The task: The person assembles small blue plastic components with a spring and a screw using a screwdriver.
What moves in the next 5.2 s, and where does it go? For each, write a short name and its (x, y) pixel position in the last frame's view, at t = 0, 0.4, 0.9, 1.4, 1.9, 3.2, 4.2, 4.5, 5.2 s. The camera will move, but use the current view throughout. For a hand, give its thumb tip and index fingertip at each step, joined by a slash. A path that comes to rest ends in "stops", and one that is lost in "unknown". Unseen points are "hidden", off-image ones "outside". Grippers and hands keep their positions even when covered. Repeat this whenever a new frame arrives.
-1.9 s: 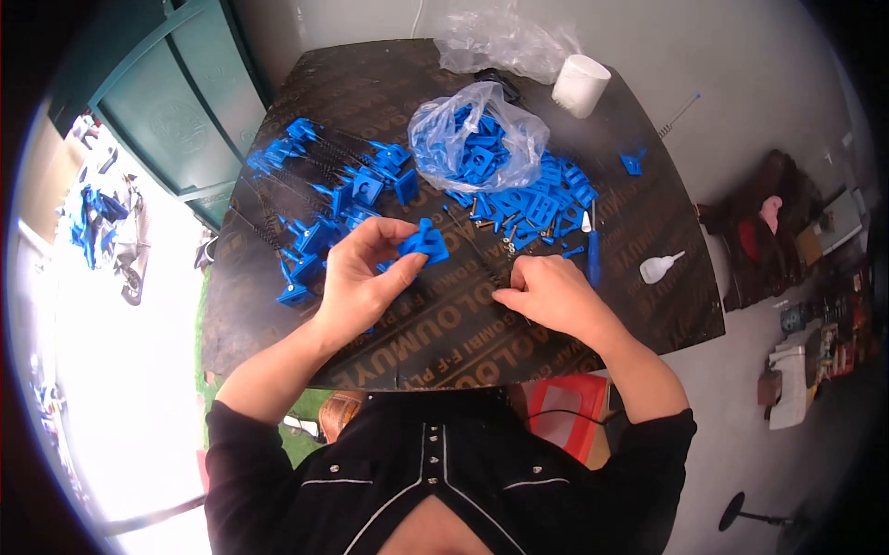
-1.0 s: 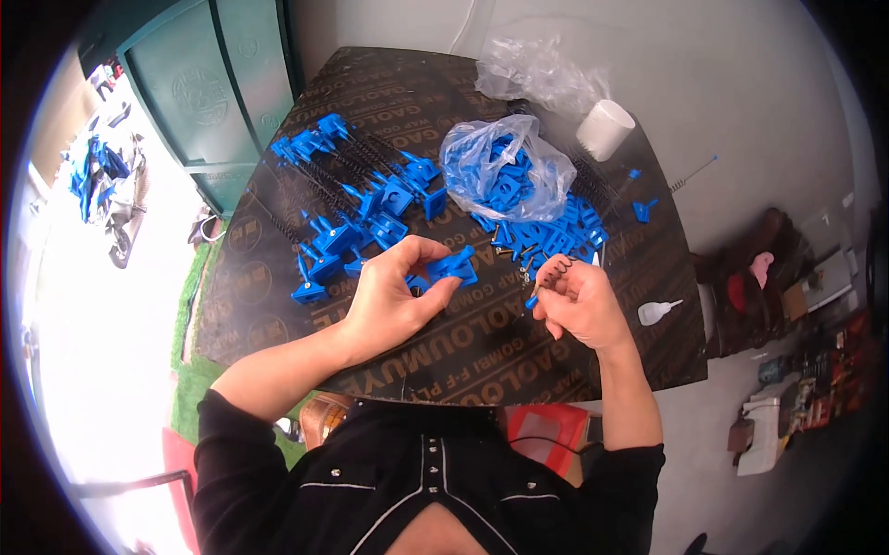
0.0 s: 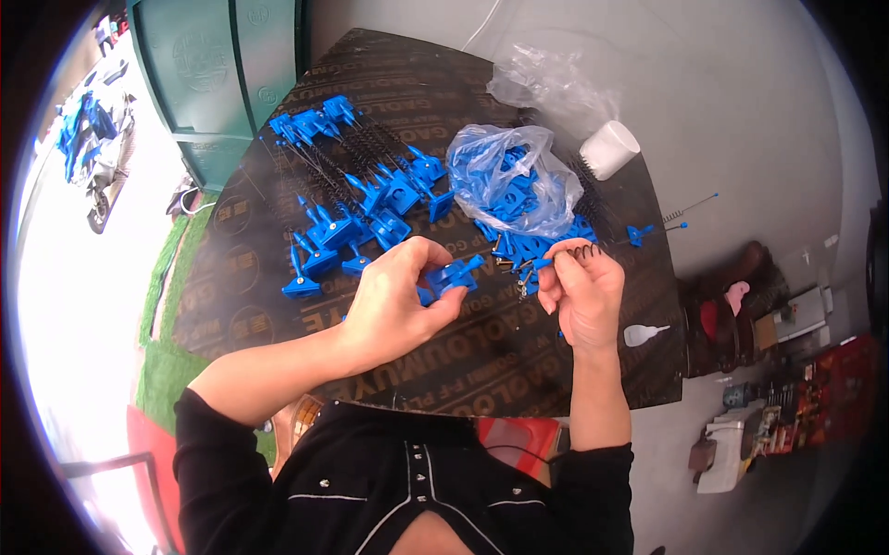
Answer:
blue plastic bracket with stem: (450, 277) (449, 277) (448, 284) (448, 286) (447, 285) (451, 286) (450, 287) (455, 291) (467, 302)
black spring on blue-tipped wire rod: (597, 248) (605, 257) (604, 260) (602, 258) (604, 275) (610, 307) (608, 320) (617, 284) (613, 281)
left hand: (455, 293)/(441, 261) (455, 294)/(439, 266) (453, 298)/(440, 269) (453, 300)/(441, 271) (452, 300)/(440, 271) (455, 302)/(443, 274) (456, 303)/(444, 274) (454, 308)/(447, 277) (463, 324)/(461, 289)
right hand: (559, 254)/(550, 256) (558, 264)/(556, 271) (554, 264)/(558, 283) (556, 261)/(562, 290) (549, 283)/(552, 282) (547, 304)/(551, 290) (547, 313)/(550, 296) (564, 286)/(562, 279) (561, 286)/(560, 285)

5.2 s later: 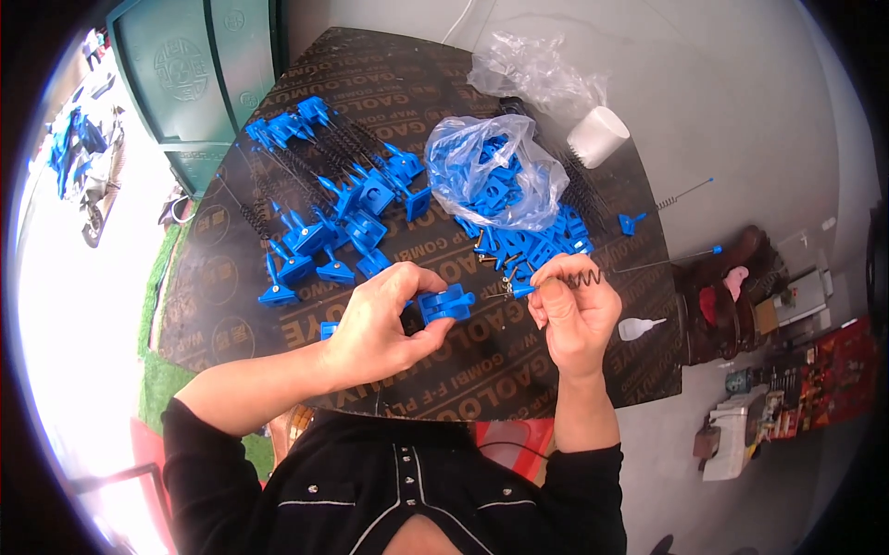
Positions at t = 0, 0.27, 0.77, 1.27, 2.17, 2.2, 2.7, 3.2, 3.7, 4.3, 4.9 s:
blue plastic bracket with stem: (444, 304) (447, 308) (450, 312) (451, 314) (458, 325) stops
black spring on blue-tipped wire rod: (599, 276) (595, 281) (597, 289) (596, 290) (600, 306) (600, 307) (602, 306) (601, 302) stops
left hand: (442, 326)/(437, 291) (444, 329)/(439, 293) (446, 331)/(441, 296) (447, 334)/(443, 300) (449, 345)/(451, 307) stops
right hand: (541, 284)/(541, 283) (531, 290)/(535, 289) (519, 294)/(530, 293) (515, 296)/(529, 293) (517, 313)/(527, 307) (516, 314)/(526, 308) (518, 312)/(529, 306) (519, 306)/(529, 301) stops

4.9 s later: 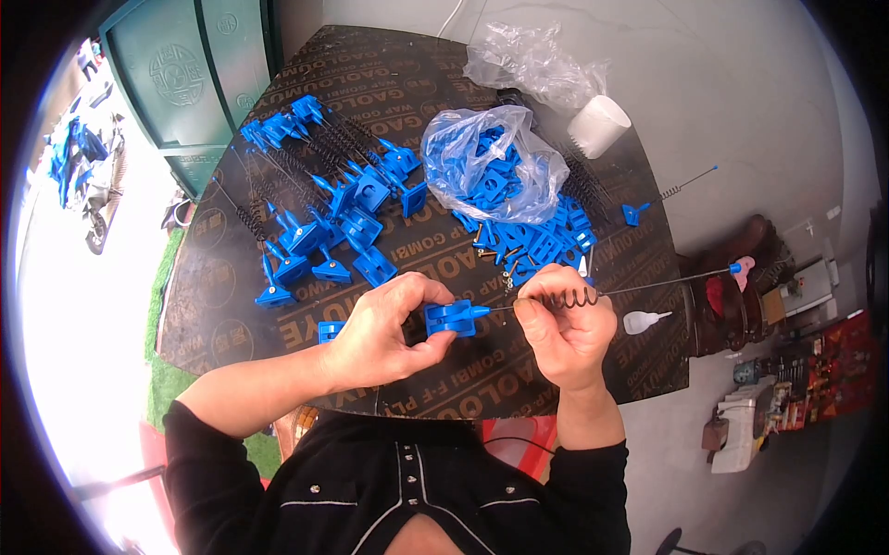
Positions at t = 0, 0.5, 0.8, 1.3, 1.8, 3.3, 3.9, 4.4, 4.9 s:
blue plastic bracket with stem: (450, 319) (449, 318) (446, 314) (441, 309) (442, 309) (436, 310) (437, 310) (441, 309) (440, 302)
black spring on blue-tipped wire rod: (597, 294) (595, 284) (585, 277) (583, 273) (585, 274) (581, 274) (578, 273) (573, 269) (569, 261)
left hand: (447, 339)/(444, 306) (447, 338)/(444, 303) (446, 333)/(441, 299) (446, 329)/(436, 296) (446, 329)/(438, 297) (443, 324)/(433, 297) (442, 329)/(431, 299) (451, 326)/(460, 295) (447, 307)/(458, 287)
right hand: (511, 301)/(525, 296) (510, 299)/(521, 291) (512, 298)/(513, 286) (503, 300)/(506, 283) (502, 297)/(507, 289) (504, 299)/(507, 293) (495, 299)/(502, 294) (490, 291)/(498, 288) (509, 279)/(513, 280)

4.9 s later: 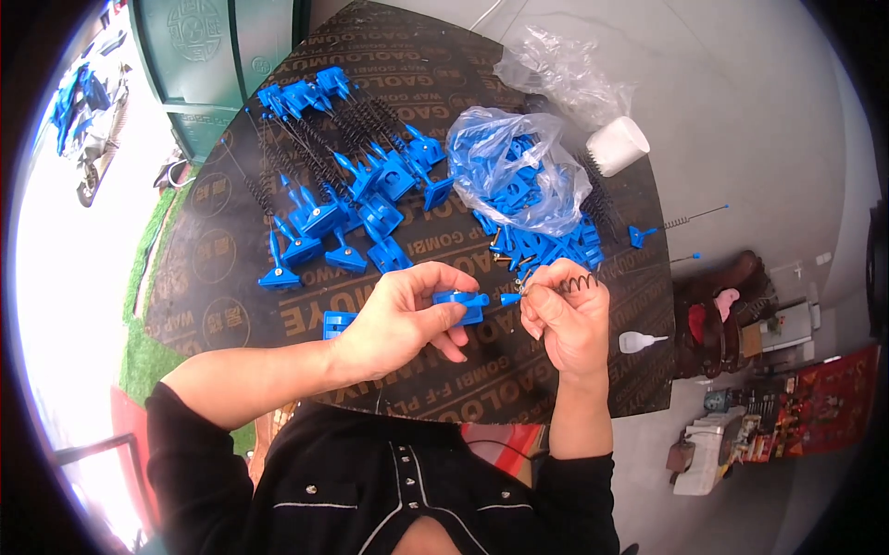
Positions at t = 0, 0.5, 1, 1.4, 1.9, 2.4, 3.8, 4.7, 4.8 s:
blue plastic bracket with stem: (460, 305) (454, 302) (455, 324) (450, 310) (460, 306) stops
black spring on blue-tipped wire rod: (593, 280) (600, 270) (615, 275) (625, 282) (613, 289) (579, 285) (595, 266) (576, 253) (574, 252)
left hand: (464, 311)/(476, 291) (459, 305)/(466, 289) (453, 330)/(455, 317) (442, 316)/(449, 299) (442, 293)/(455, 272) (471, 300)/(479, 285) (429, 275)/(440, 263) (399, 301)/(425, 289) (399, 300)/(424, 289)
right hand: (533, 290)/(535, 291) (543, 268)/(544, 265) (550, 268)/(549, 265) (560, 275)/(557, 273) (547, 288)/(546, 287) (504, 292)/(505, 289) (559, 262)/(546, 271) unknown

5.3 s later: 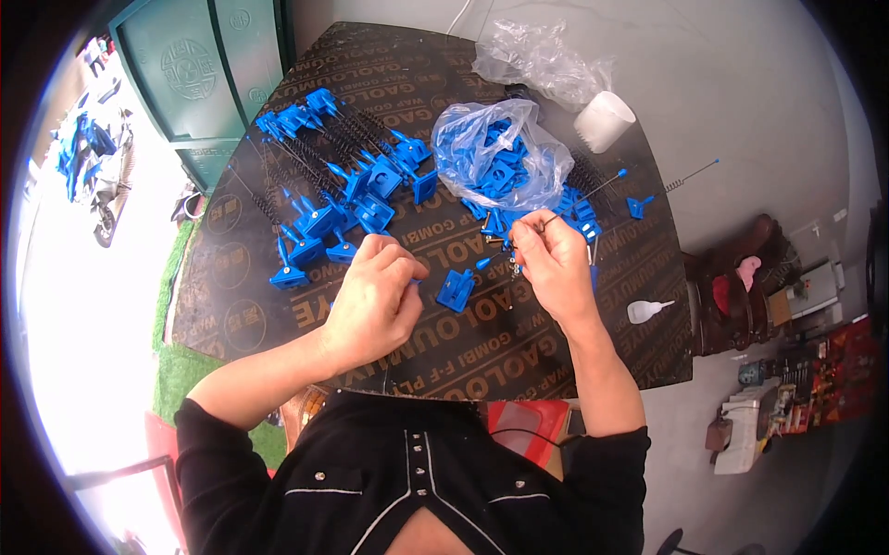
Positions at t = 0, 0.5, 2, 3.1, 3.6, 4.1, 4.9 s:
blue plastic bracket with stem: (456, 289) (462, 287) (439, 239) (430, 250) (434, 258) (434, 265) (453, 273)
black spring on blue-tipped wire rod: (556, 216) (563, 229) (586, 254) (579, 290) (573, 284) (572, 279) (582, 240)
left hand: (408, 288)/(422, 276) (464, 311)/(429, 280) (439, 261)/(433, 222) (431, 276)/(425, 230) (435, 282)/(430, 238) (436, 288)/(431, 251) (449, 287)/(450, 261)
right hand: (517, 227)/(514, 238) (525, 232)/(519, 243) (557, 245)/(541, 246) (533, 281)/(534, 274) (529, 278)/(530, 271) (524, 277)/(526, 270) (541, 247)/(535, 240)

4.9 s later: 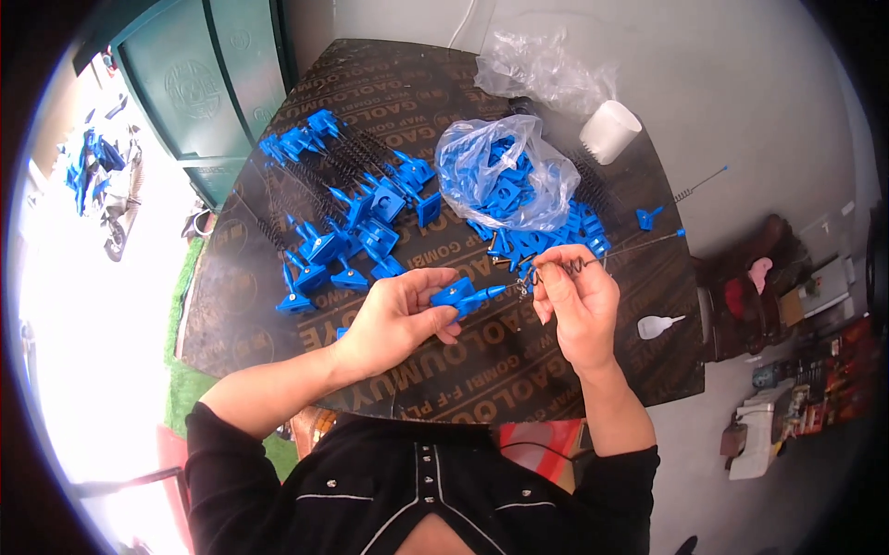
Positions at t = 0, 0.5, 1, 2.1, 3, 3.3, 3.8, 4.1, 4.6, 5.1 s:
black spring on blue-tipped wire rod: (586, 261) (560, 242) (558, 241) (575, 260) (568, 270) (564, 270) (558, 264) (555, 265) (549, 269) (545, 265)
left hand: (454, 312)/(454, 284) (458, 310)/(467, 298) (455, 307)/(468, 294) (459, 311)/(468, 297) (459, 313)/(464, 303) stops
right hand: (544, 269)/(539, 262) (512, 277)/(508, 263) (504, 281)/(497, 270) (511, 283)/(518, 293) (503, 293)/(505, 298) (502, 294)/(514, 306) (494, 296)/(499, 297) (490, 295)/(504, 300) (483, 299)/(503, 306) (483, 296)/(502, 307)

